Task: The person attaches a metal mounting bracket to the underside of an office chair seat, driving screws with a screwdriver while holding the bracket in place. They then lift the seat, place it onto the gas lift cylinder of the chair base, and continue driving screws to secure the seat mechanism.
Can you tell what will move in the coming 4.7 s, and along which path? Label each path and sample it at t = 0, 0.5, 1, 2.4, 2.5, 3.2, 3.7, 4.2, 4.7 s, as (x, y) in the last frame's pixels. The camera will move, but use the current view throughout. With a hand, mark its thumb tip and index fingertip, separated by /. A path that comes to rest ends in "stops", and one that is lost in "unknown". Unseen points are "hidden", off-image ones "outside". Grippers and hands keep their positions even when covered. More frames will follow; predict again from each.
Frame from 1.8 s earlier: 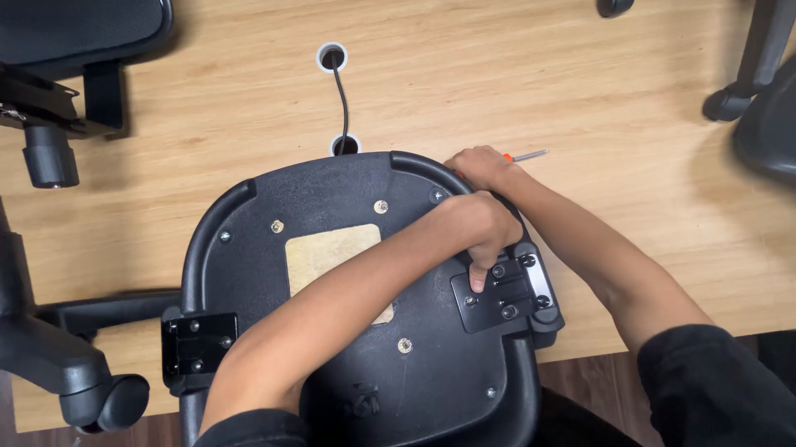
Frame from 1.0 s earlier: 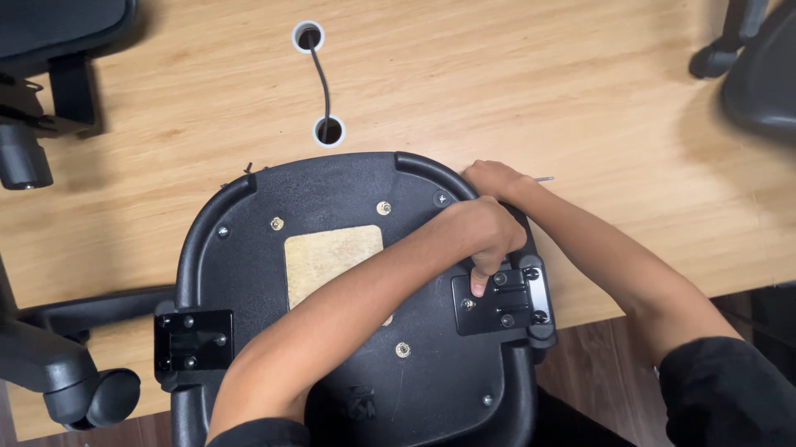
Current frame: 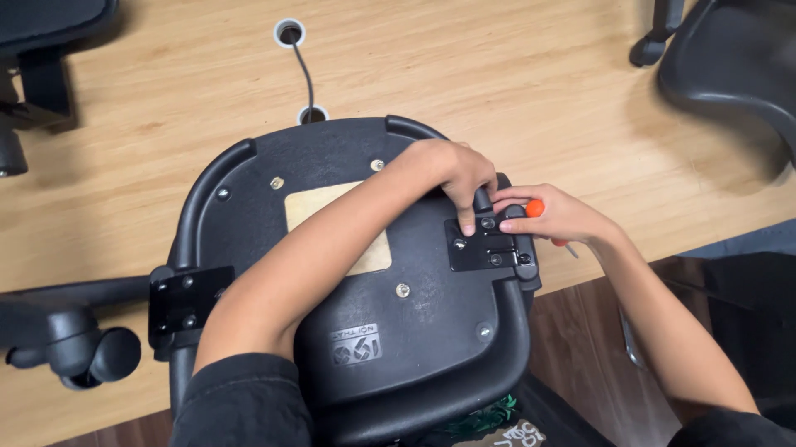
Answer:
black office chair seat: (353, 276) (365, 277) (360, 270) (428, 257) (428, 257) (428, 257) (428, 257) (392, 270) (390, 251)
orange and blue screwdriver: (547, 223) (551, 211) (544, 206) (253, 125) (244, 132) (179, 140) (321, 116) (536, 186) (527, 204)
small black screw: hidden hidden (190, 192) (196, 187) (198, 186) (159, 148) (274, 123) (492, 197) (485, 218)
left hand: (461, 236)/(486, 200) (287, 200)/(254, 162) (234, 206)/(209, 218) (204, 196)/(190, 189) (206, 191)/(191, 185) (172, 151)/(185, 149) (276, 124)/(302, 121) (471, 134)/(468, 113) (516, 147)/(493, 130)
right hand: (502, 228)/(491, 213) (500, 202)/(506, 210) (494, 210)/(499, 214) (204, 150)/(213, 145) (202, 159)/(210, 154) (157, 156)/(143, 143) (279, 131)/(279, 113) (502, 204)/(491, 191) (493, 225)/(486, 215)

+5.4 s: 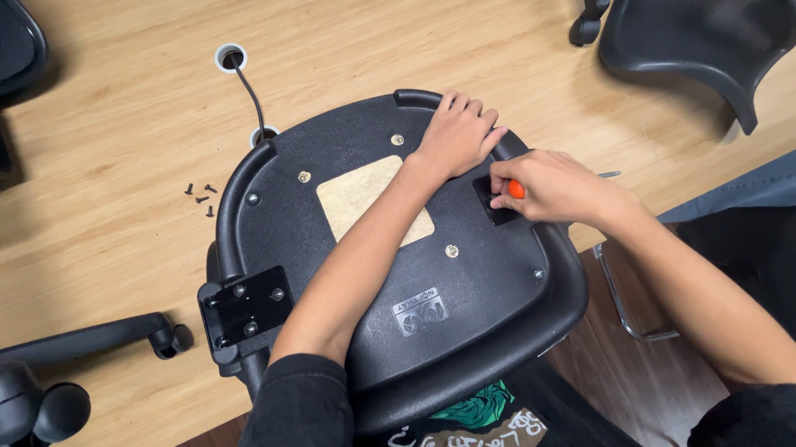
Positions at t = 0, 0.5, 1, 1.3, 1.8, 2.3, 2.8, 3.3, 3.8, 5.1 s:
orange and blue screwdriver: (553, 184) (550, 188) (549, 190) (538, 192) (548, 189) (544, 194) (548, 196) (554, 200) (562, 199) (556, 143)
left hand: (504, 129)/(488, 118) (470, 202)/(474, 179) (493, 234)/(467, 183) stops
right hand: (494, 207)/(508, 195) (483, 197)/(511, 198) (496, 213)/(496, 196) (479, 206)/(498, 200) (500, 214)/(496, 197) (482, 211)/(498, 200) (494, 212)/(498, 199) (493, 217)/(497, 201) (486, 208)/(503, 202) (556, 127)/(577, 110)

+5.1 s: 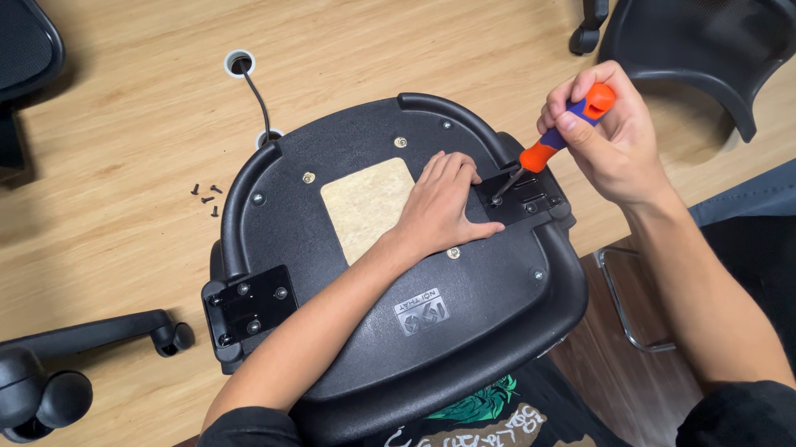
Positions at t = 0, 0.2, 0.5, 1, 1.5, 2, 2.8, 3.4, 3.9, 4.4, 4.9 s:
orange and blue screwdriver: (558, 138) (559, 138) (562, 138) (550, 151) (558, 146) (552, 145) (551, 150) (547, 145) (546, 151) (556, 148) (559, 157)
small black screw: (495, 202) (496, 202) (495, 203) (497, 202) (497, 201) (498, 201) (495, 200) (499, 201) (501, 202) (510, 201) (518, 203)
right hand: (558, 122)/(579, 105) (561, 122)/(582, 105) (565, 122)/(587, 107) (551, 131)/(564, 109) (565, 108)/(579, 76) (566, 106)/(566, 91) (546, 107)/(571, 105) (547, 108)/(563, 97) (538, 126)/(553, 108) (555, 118)/(572, 111) (546, 128)/(568, 111)

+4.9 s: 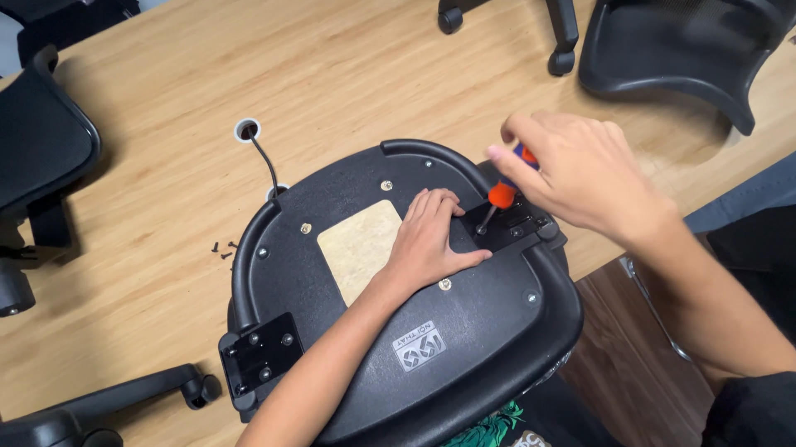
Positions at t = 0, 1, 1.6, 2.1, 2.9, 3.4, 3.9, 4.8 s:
orange and blue screwdriver: (511, 183) (498, 189) (497, 177) (500, 178) (494, 183) (510, 180) (499, 177) (496, 183)
right hand: (492, 158)/(515, 139) (485, 176)/(505, 149) (492, 163)/(495, 128) (507, 155)/(505, 132) (489, 155)/(487, 144) (517, 167)/(515, 148) (504, 164)/(504, 142) (484, 163)/(512, 150)

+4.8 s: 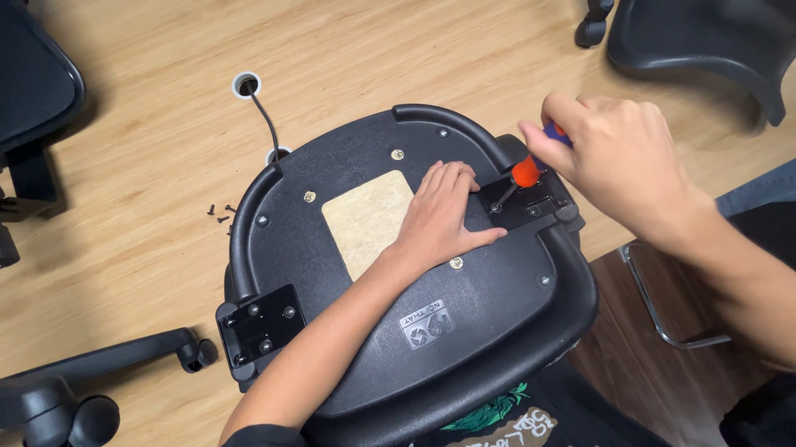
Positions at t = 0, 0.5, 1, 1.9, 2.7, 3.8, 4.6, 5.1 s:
orange and blue screwdriver: (532, 165) (532, 152) (604, 86) (583, 184) (578, 132) (567, 160) (576, 162) (583, 153)
right hand: (522, 142)/(553, 130) (530, 157)/(538, 115) (619, 77)/(633, 34) (529, 164)/(518, 167) (594, 91)/(596, 83) (569, 155)/(565, 136) (590, 171)/(578, 132) (592, 162)/(587, 109)

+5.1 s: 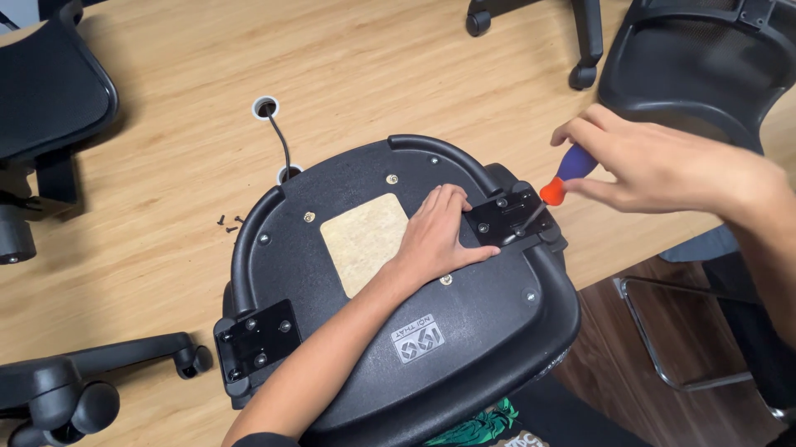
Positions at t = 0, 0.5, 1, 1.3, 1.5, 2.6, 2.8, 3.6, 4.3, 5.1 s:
right hand: (571, 188)/(567, 142) (574, 189)/(577, 136) (545, 172)/(569, 146) (573, 191)/(556, 153) (556, 168)/(590, 154) (559, 178)/(556, 151) (546, 174)/(569, 151) (561, 190)/(556, 158) (555, 173)/(564, 156) (541, 171)/(551, 148)

